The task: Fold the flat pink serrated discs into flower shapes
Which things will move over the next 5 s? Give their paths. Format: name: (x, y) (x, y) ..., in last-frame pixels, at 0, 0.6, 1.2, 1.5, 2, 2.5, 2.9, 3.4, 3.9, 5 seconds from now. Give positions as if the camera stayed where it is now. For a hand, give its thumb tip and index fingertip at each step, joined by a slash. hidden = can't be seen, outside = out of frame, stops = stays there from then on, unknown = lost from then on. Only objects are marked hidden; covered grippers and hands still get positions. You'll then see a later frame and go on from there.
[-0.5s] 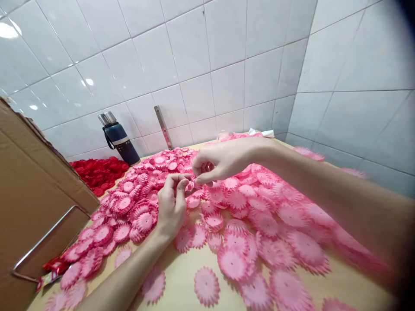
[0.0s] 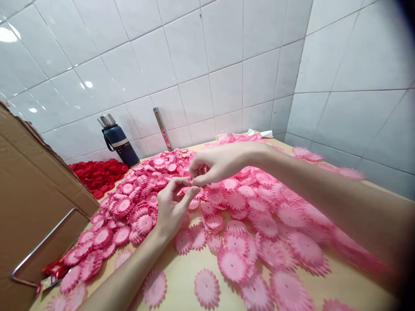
pink serrated disc: (192, 182) (192, 184) (189, 185) (204, 187) (194, 185) stops
pink serrated disc: hidden hidden (184, 185) (174, 185) hidden hidden hidden hidden hidden hidden
left hand: (194, 187)/(191, 186) (188, 181)/(190, 189) (177, 176)/(180, 186) (170, 175)/(172, 183) (201, 192)/(197, 193) (199, 191)/(201, 189) (201, 192)/(203, 191) (198, 189)/(201, 191) (190, 192)/(188, 200) (204, 194)/(200, 193)
right hand: (197, 186)/(205, 189) (200, 185)/(208, 182) (204, 189)/(213, 185) (209, 189)/(218, 190) (202, 188)/(209, 191) (201, 186)/(205, 190) (201, 202)/(206, 193) (199, 191)/(207, 187) (206, 178)/(214, 177) (202, 188)/(216, 184)

